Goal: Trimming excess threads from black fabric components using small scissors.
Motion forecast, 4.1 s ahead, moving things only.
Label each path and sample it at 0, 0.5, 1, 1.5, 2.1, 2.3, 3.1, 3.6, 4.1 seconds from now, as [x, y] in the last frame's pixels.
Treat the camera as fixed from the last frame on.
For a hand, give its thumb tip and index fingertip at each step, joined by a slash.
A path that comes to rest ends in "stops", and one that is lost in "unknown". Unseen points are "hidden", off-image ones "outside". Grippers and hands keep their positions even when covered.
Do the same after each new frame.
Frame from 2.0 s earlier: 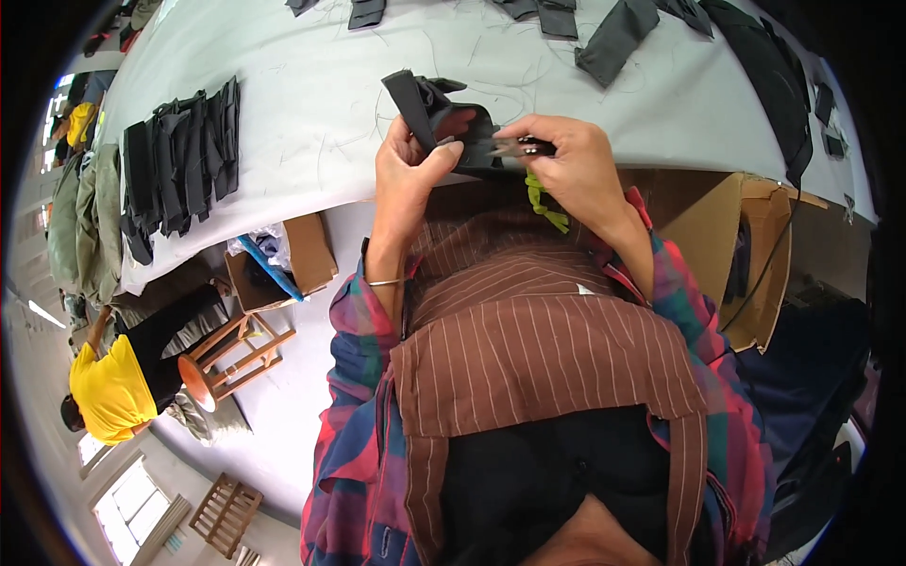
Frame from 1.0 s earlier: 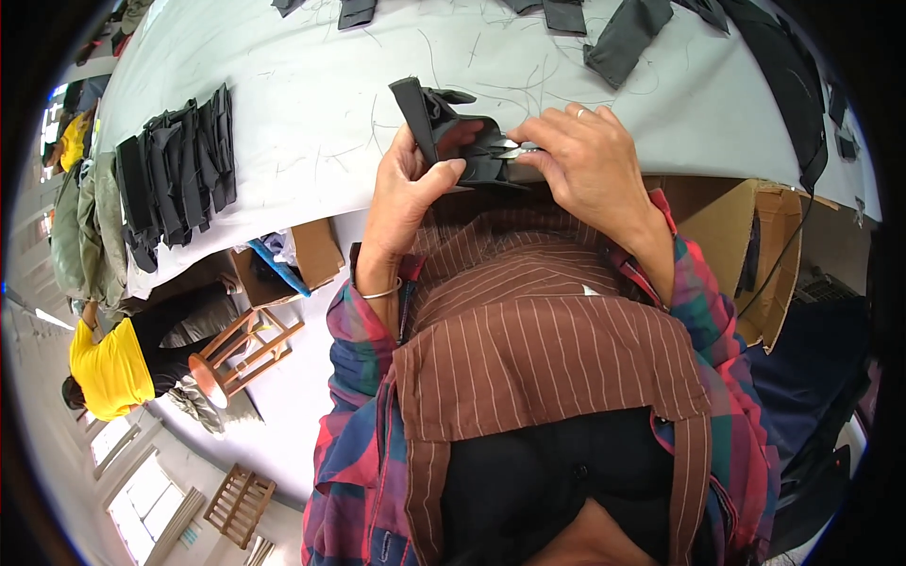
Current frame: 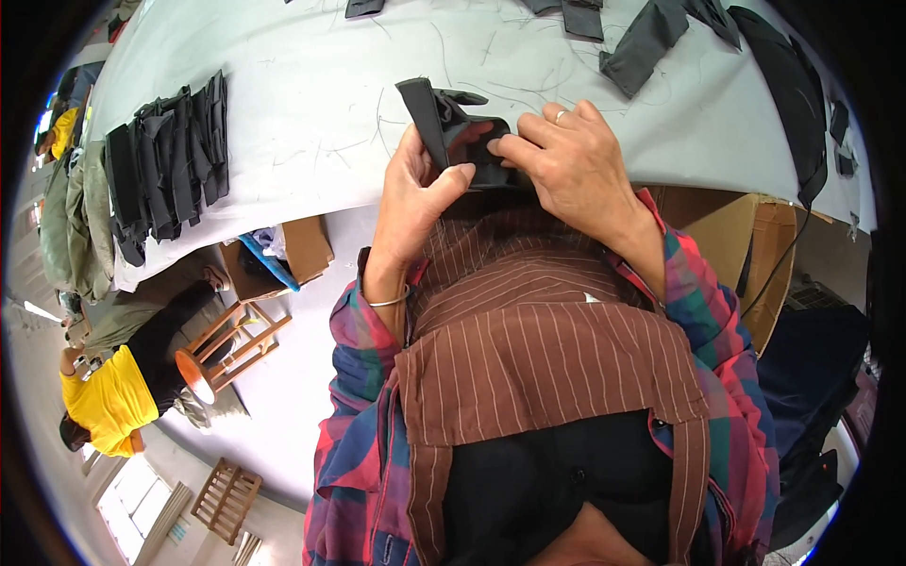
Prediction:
thread snips with neon green cord: [510, 158] [503, 160] [537, 162] [549, 145] [493, 203] [585, 135] [539, 144] [474, 184] [585, 120]
black fabric band with gray tabs: [446, 127] [439, 128] [400, 141] [351, 133] [390, 145] [366, 154] [324, 201] [299, 226] [301, 145]
left hand: [468, 167]/[463, 116] [465, 169]/[458, 117] [411, 177]/[397, 109] [363, 156]/[352, 109] [399, 175]/[385, 118] [361, 199]/[357, 119] [290, 153]/[329, 141] [262, 184]/[316, 200] [307, 147]/[290, 98]
right hand: [520, 156]/[512, 153] [529, 158]/[514, 152] [530, 179]/[522, 149] [541, 157]/[538, 124] [479, 210]/[479, 192] [526, 144]/[527, 167] [491, 159]/[495, 164] [451, 221]/[452, 174] [539, 108]/[535, 110]

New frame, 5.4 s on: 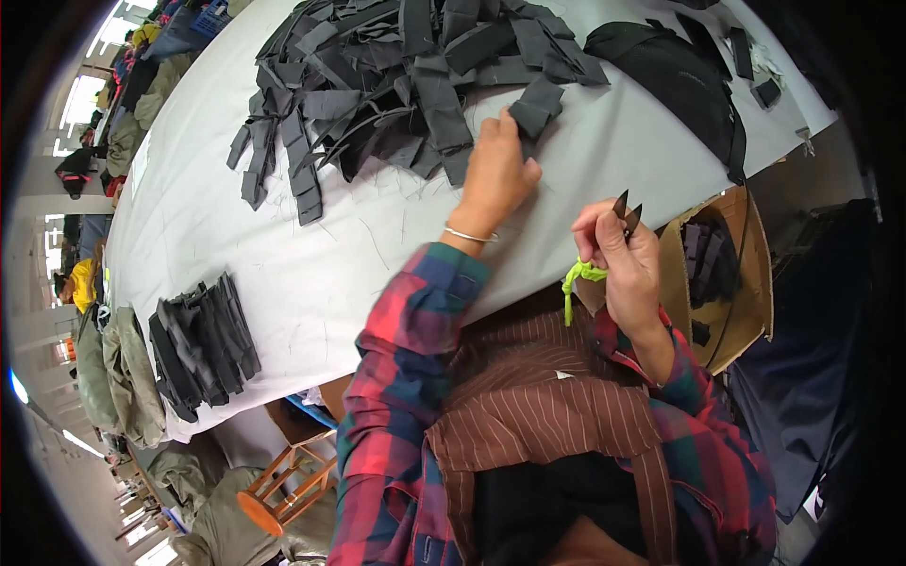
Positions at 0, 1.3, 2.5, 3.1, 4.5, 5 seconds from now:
thread snips with neon green cord: [626, 222] [431, 199] [392, 216] [392, 216] [405, 188] [390, 294]
black fabric band with gray tabs: [534, 110] [354, 279] [330, 290] [361, 326] [370, 355] [370, 334]
left hand: [531, 160]/[508, 115] [371, 264]/[376, 265] [354, 296]/[346, 292] [381, 342]/[372, 330] [355, 344]/[384, 317] [347, 331]/[384, 309]
right hand: [605, 211]/[572, 228] [421, 217]/[418, 192] [394, 219]/[388, 210] [394, 215]/[392, 209] [401, 190]/[396, 184] [396, 297]/[385, 288]

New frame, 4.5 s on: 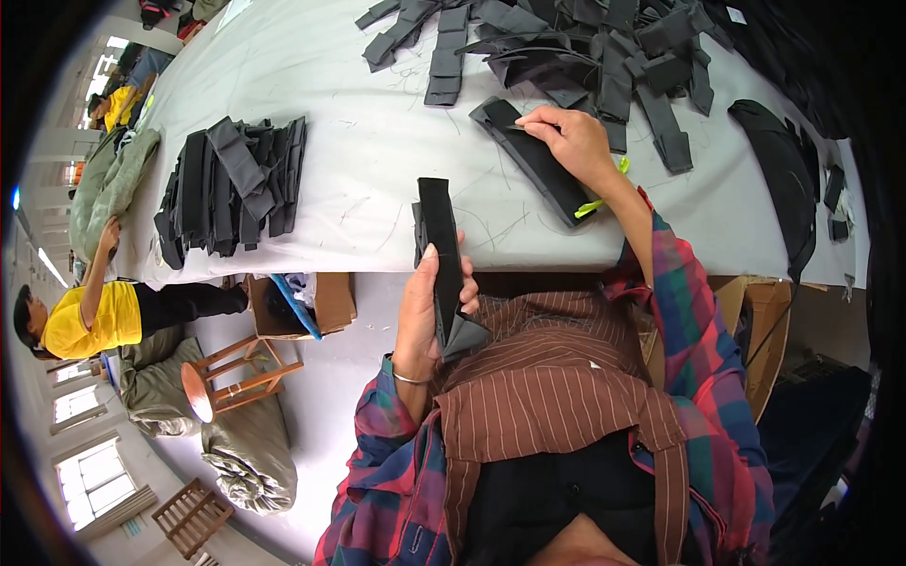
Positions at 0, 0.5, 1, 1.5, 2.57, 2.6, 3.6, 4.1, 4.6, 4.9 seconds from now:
thread snips with neon green cord: [534, 127] [492, 210] [500, 202] [511, 205] [489, 213] [489, 214] [497, 198] [488, 195] [513, 254] [502, 257]
black fabric band with gray tabs: [440, 262] [459, 237] [462, 242] [462, 245] [482, 252] [481, 253] [488, 229] stops
left hand: [426, 245]/[460, 234] [424, 228]/[474, 223] [424, 230]/[474, 219] [428, 233]/[477, 235] [454, 240]/[501, 260] [453, 240]/[501, 261] [489, 270]/[506, 250] [490, 273]/[505, 258] [493, 283]/[501, 251] [500, 306]/[499, 250]
right hand: [531, 127]/[525, 120] [497, 216]/[491, 201] [506, 209]/[500, 193] [510, 213]/[506, 196] [492, 216]/[500, 208] [492, 215]/[501, 208] [497, 202]/[500, 192] [487, 194]/[496, 192] [517, 256]/[516, 246] [505, 255]/[511, 250]

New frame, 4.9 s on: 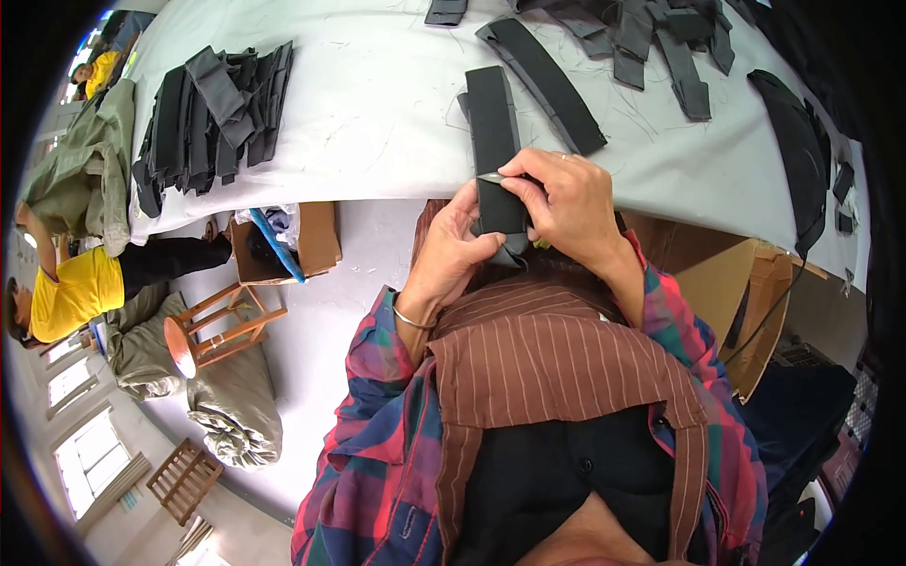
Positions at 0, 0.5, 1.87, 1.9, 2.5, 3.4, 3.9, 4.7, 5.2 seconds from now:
thread snips with neon green cord: [507, 180] [539, 179] [542, 167] [542, 167] [541, 172] [546, 178] [547, 179] [540, 174] [503, 198]
black fabric band with gray tabs: [495, 156] [476, 154] [476, 151] [476, 151] [480, 152] [483, 154] [488, 156] [492, 154] [494, 136]
left hand: [501, 235]/[502, 175] [485, 216]/[486, 166] [470, 212]/[484, 178] [470, 212]/[484, 179] [466, 218]/[483, 179] [460, 219]/[487, 183] [467, 222]/[492, 183] [477, 220]/[496, 185] [485, 185]/[488, 163]
right hand: [510, 178]/[517, 173] [532, 183]/[526, 162] [535, 172]/[534, 158] [535, 171]/[534, 157] [536, 176]/[535, 163] [533, 181]/[535, 167] [537, 181]/[538, 167] [538, 179]/[541, 167] [509, 202]/[508, 183]

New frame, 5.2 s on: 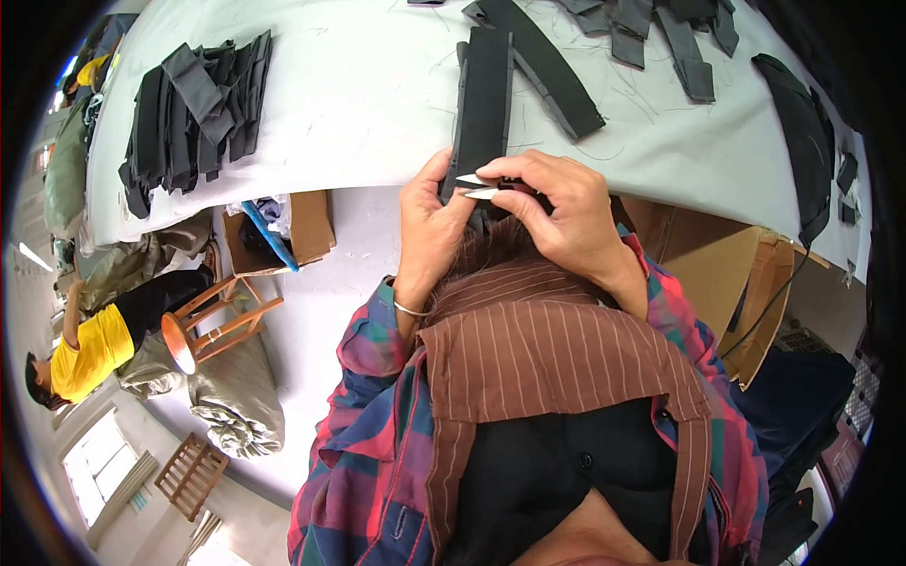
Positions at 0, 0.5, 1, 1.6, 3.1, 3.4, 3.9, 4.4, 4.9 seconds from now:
thread snips with neon green cord: [493, 187] [501, 182] [528, 173] [461, 193] [499, 158] [497, 161] [519, 90] [485, 147] [480, 154]
black fabric band with gray tabs: [483, 120] [483, 119] [452, 155] [447, 124] [442, 151] [453, 154] [469, 147] stops
left hand: [474, 172]/[477, 148] [471, 183]/[469, 155] [470, 200]/[470, 167] [445, 187]/[437, 160] [433, 167]/[436, 161] [443, 172]/[446, 162] [452, 182]/[448, 170] [454, 183]/[446, 177] [453, 188]/[443, 179]
right hand: [500, 191]/[498, 171] [508, 187]/[507, 167] [504, 177]/[488, 145] [468, 199]/[468, 183] [491, 169]/[503, 155] [495, 168]/[505, 157] [511, 89]/[523, 82] [486, 156]/[488, 137] [475, 162]/[483, 149]

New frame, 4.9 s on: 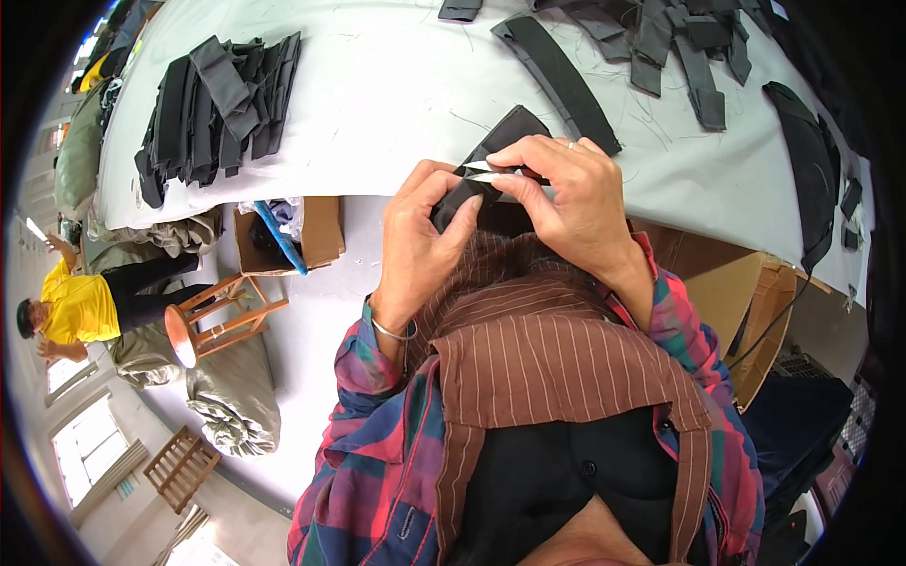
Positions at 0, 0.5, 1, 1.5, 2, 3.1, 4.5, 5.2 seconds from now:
thread snips with neon green cord: [504, 171] [503, 173] [519, 165] [526, 158] [510, 155] [505, 159] [516, 132] [490, 213]
black fabric band with gray tabs: [488, 163] [488, 163] [486, 171] [467, 120] [470, 119] [465, 124] [429, 114] [426, 154]
left hand: [475, 202]/[465, 193] [475, 205]/[470, 189] [472, 204]/[471, 186] [444, 164]/[432, 157] [456, 178]/[445, 172] [455, 180]/[445, 177] [406, 160]/[380, 170] [437, 176]/[444, 149]
right hand: [498, 179]/[507, 167] [502, 177]/[514, 172] [515, 165]/[516, 163] [512, 163]/[512, 148] [503, 158]/[513, 152] [499, 162]/[510, 157] [478, 133]/[492, 127] [483, 219]/[475, 204]

